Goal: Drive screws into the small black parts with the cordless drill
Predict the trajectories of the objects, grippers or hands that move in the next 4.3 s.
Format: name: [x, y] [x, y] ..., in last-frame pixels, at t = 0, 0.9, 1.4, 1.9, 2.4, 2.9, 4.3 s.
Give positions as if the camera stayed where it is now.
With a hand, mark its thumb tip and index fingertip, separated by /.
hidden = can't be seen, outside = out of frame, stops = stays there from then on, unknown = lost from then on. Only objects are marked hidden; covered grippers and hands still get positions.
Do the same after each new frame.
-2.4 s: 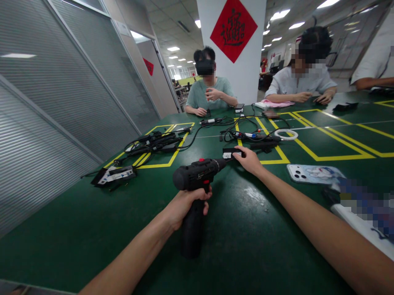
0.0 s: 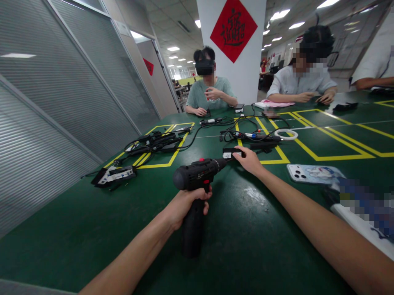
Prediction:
black cordless drill: [195, 193] [195, 192] [195, 192] [192, 194] [191, 192] [228, 226] [224, 225]
left hand: [208, 196]/[213, 191] [208, 196]/[212, 191] [208, 195]/[213, 190] [205, 199]/[211, 194] [201, 196]/[209, 189] [221, 234]/[229, 209] [229, 158]/[234, 148]
right hand: [236, 154]/[235, 148] [236, 154]/[235, 148] [236, 154]/[235, 148] [236, 154]/[235, 147] [238, 150]/[236, 145] [246, 144]/[241, 144] [249, 141]/[244, 143]

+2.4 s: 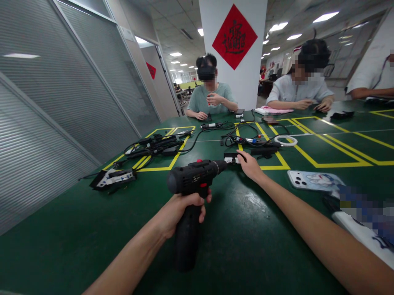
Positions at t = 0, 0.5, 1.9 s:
black cordless drill: [193, 197] [229, 233] [225, 232]
left hand: [204, 201]/[211, 195] [224, 242]/[231, 215] [230, 163]/[236, 153]
right hand: [239, 155]/[237, 151] [247, 149]/[242, 149] [250, 146]/[245, 149]

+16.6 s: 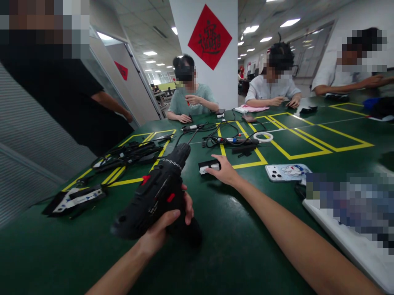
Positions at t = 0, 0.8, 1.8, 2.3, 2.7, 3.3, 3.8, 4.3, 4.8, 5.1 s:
black cordless drill: [164, 201] [177, 209] [170, 201] [170, 205] [176, 208] [179, 208] stops
left hand: [181, 208]/[187, 187] [188, 212]/[197, 199] [185, 206]/[190, 189] [181, 203]/[191, 195] [186, 208]/[194, 201] [188, 207]/[195, 200] stops
right hand: [208, 170]/[212, 156] [210, 166]/[214, 155] [213, 163]/[215, 153] stops

